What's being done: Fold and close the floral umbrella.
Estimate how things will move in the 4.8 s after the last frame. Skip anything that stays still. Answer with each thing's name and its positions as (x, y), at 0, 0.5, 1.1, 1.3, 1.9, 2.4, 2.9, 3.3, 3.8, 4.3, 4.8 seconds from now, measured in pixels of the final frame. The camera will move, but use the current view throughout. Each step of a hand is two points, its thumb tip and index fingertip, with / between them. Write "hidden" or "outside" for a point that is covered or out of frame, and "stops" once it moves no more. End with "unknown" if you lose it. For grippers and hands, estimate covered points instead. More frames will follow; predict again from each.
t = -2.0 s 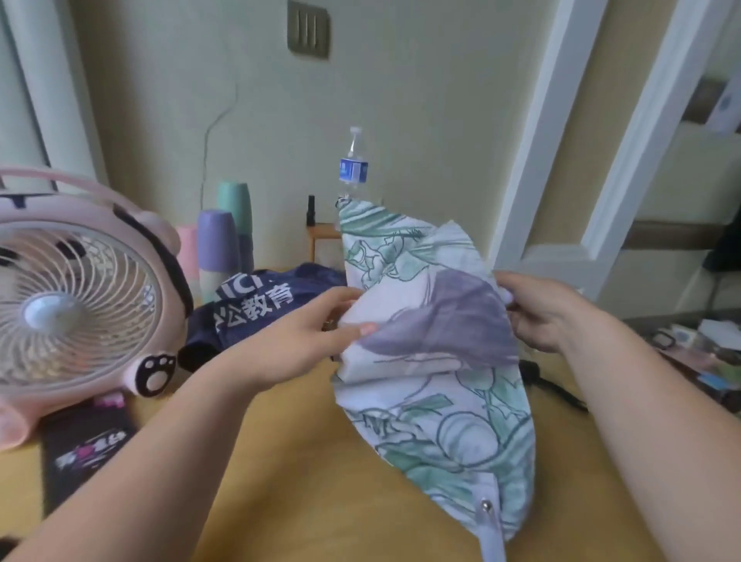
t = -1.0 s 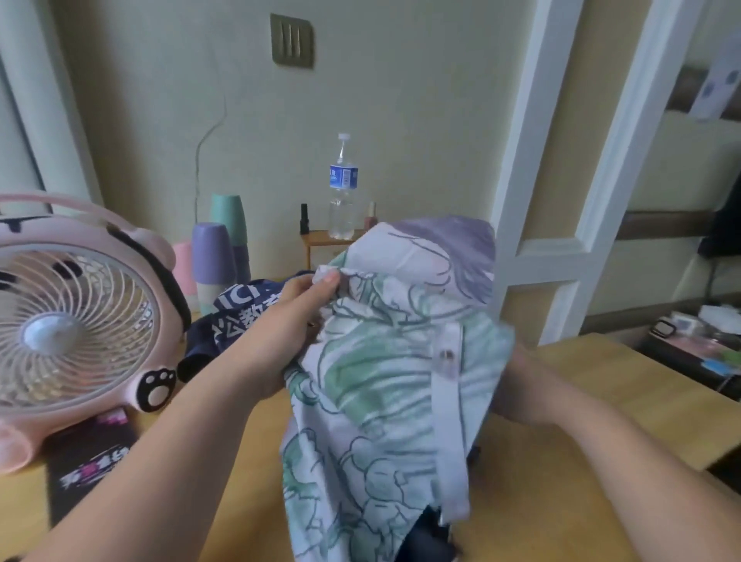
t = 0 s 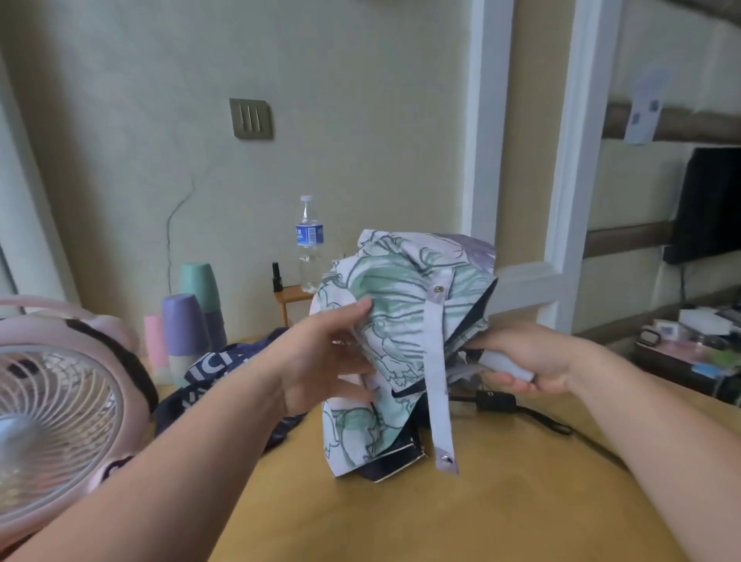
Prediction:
floral folding umbrella: (399, 336) (384, 334) (388, 344) (379, 360) (388, 261) (368, 378) (392, 447) (396, 432) (389, 445) (386, 432) (395, 429)
left hand: (378, 307)/(380, 332) (367, 310)/(366, 317) (368, 371)/(308, 308) (351, 334)/(295, 245) (364, 225)/(356, 231) (384, 444)/(373, 438) (396, 428)/(382, 379) (395, 415)/(379, 383) (339, 466)/(317, 472) (371, 488)/(353, 466) (366, 447)/(352, 394)
right hand: (454, 348)/(467, 375) (424, 338)/(449, 378) (431, 360)/(454, 375) (421, 349)/(438, 370) (425, 263)/(489, 264) (430, 420)/(435, 400) (452, 494)/(455, 451) (460, 457)/(472, 407) outside/(458, 543) (413, 486)/(408, 418) outside

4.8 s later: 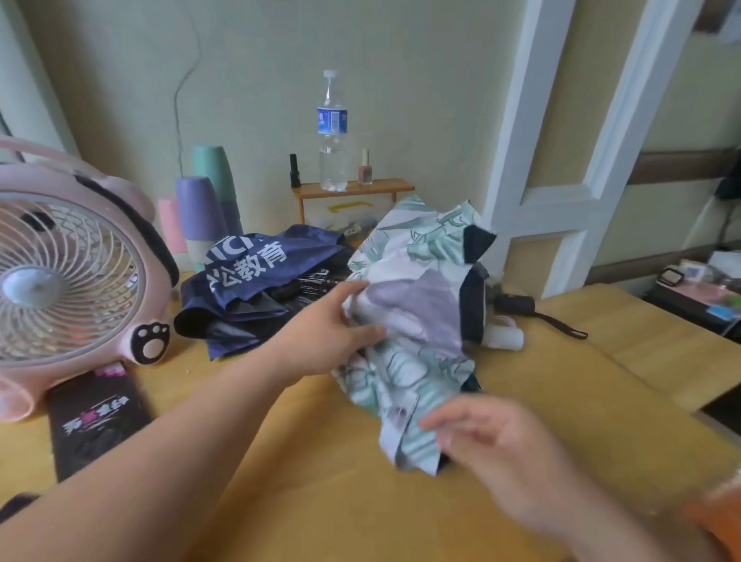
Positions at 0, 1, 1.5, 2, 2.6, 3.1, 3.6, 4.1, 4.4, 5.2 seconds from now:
floral folding umbrella: (417, 315) (412, 341) (422, 335) (418, 341) (414, 340) (419, 350) (407, 340) (417, 333) (428, 338) (432, 357)
left hand: (387, 328)/(374, 280) (423, 372)/(392, 298) (421, 371)/(413, 308) (378, 386)/(347, 404) (382, 414)/(371, 421) (391, 437)/(358, 395) (345, 376)/(326, 379) (362, 402)/(346, 386) (394, 418)/(380, 407) (386, 400)/(372, 374)
right hand: (436, 439)/(417, 438) (495, 434)/(495, 427) (480, 360)/(474, 365) (502, 369)/(492, 345) (450, 361)/(433, 358) (471, 410)/(488, 398) (470, 422)/(491, 412) (431, 464)/(428, 431) (463, 450)/(468, 398) (464, 505)/(454, 441)

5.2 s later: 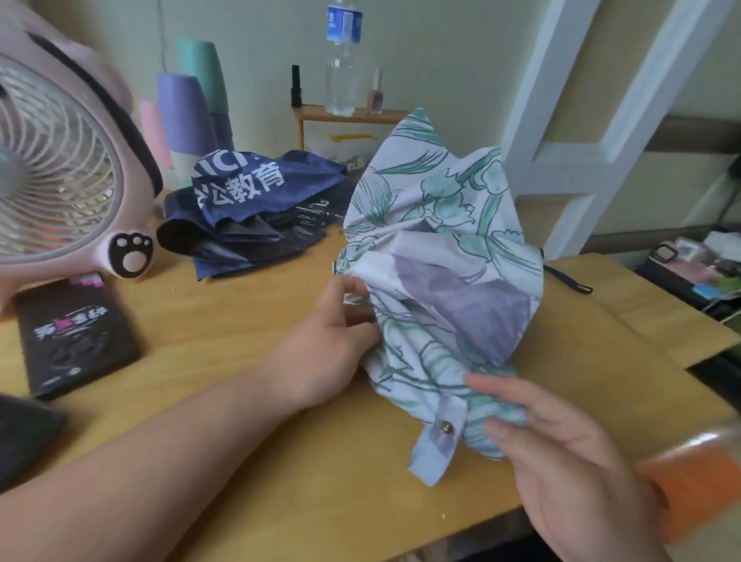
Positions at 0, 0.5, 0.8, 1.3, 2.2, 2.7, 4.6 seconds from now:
floral folding umbrella: (446, 284) (437, 286) (439, 283) (440, 282) (436, 290) (452, 294) (427, 289)
left hand: (389, 328)/(375, 302) (378, 432)/(396, 367) (405, 407)/(382, 384) (382, 351)/(370, 347) (402, 392)/(393, 374) (401, 355)/(398, 358) (420, 426)/(454, 388)
right hand: (474, 427)/(462, 369) (473, 433)/(446, 427) (499, 428)/(474, 399) (508, 393)/(477, 364) (434, 466)/(417, 415) (488, 389)/(463, 373) (476, 293)/(443, 292)

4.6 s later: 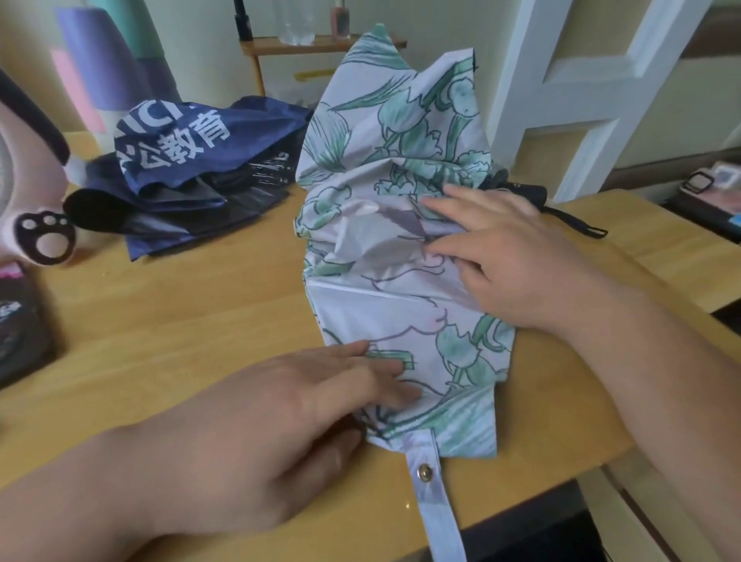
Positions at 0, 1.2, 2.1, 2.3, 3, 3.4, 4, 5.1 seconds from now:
floral folding umbrella: (396, 249) (421, 222) (397, 237) (397, 231) (390, 233) (395, 218) (410, 206) (401, 239)
left hand: (392, 411)/(431, 365) (434, 304)/(446, 263) (455, 320)/(457, 273) (448, 325)/(452, 275) (404, 432)/(450, 323) (392, 358)/(380, 342) (435, 340)/(401, 329) (425, 318)/(443, 287)
right hand: (457, 250)/(419, 251) (499, 281)/(499, 277) (472, 425)/(488, 330) (461, 439)/(488, 340) (501, 379)/(511, 350) (523, 311)/(520, 297) (485, 260)/(473, 259) (489, 385)/(495, 273)

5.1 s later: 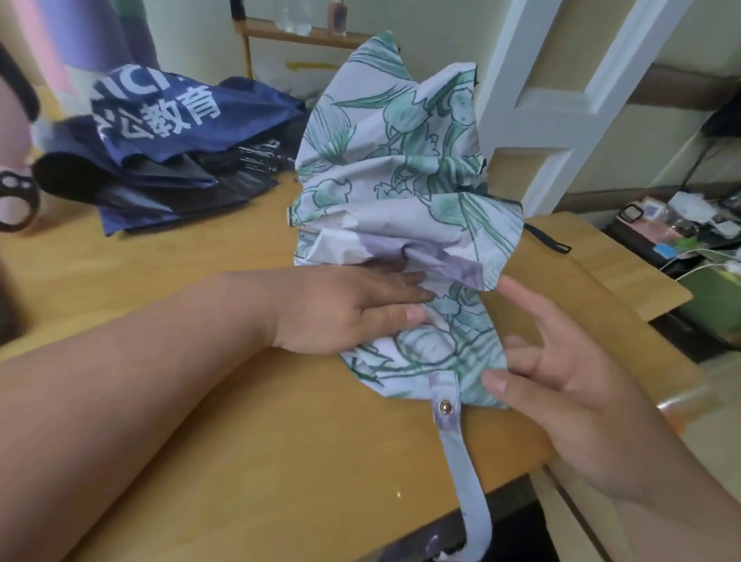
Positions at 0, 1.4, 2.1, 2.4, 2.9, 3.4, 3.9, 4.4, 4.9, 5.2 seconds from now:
left hand: (426, 314)/(434, 287) (319, 414)/(304, 418) (348, 356)/(353, 331) (404, 379)/(391, 326) (366, 367)/(370, 334) (377, 361)/(383, 321) (326, 357)/(312, 332) (350, 384)/(347, 379) (324, 356)/(339, 355) (340, 365)/(346, 367)
right hand: (484, 377)/(492, 276) (384, 300)/(378, 237) (386, 298)/(378, 234) (393, 298)/(379, 234) (389, 298)/(380, 235) (388, 298)/(380, 235) (382, 295)/(380, 236) (380, 314)/(380, 236) (383, 311)/(381, 236) (385, 308)/(382, 236)

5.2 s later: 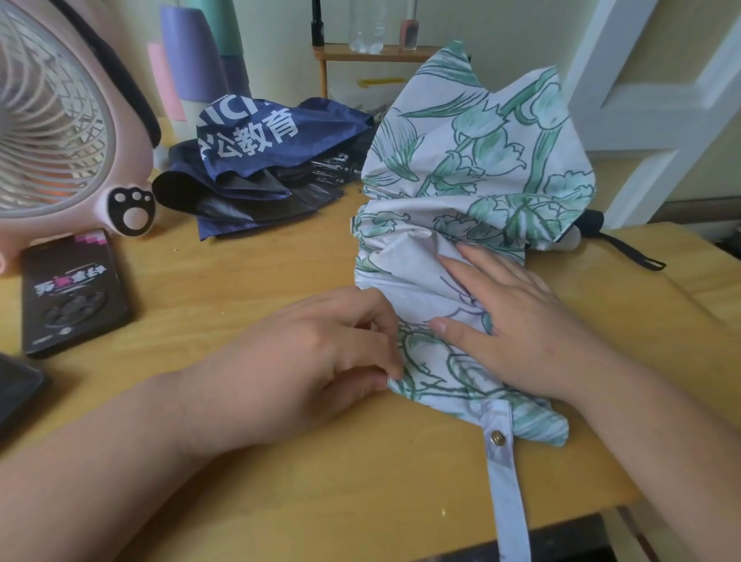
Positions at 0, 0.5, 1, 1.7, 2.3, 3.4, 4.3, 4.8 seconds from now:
floral folding umbrella: (461, 238) (464, 241) (478, 244) (480, 242) (479, 249) stops
left hand: (390, 370)/(396, 373) (401, 396)/(410, 386) (446, 287)/(422, 303) (432, 215)/(396, 185) (440, 290)/(459, 212) (454, 291)/(464, 176) (427, 315)/(478, 219) (378, 249)/(371, 205)
right hand: (439, 318)/(440, 246) (440, 318)/(440, 247) (518, 246)/(528, 218) (607, 244)/(626, 178) (563, 316)/(552, 222) (470, 296)/(490, 190) (560, 326)/(548, 236) (564, 327)/(572, 272)

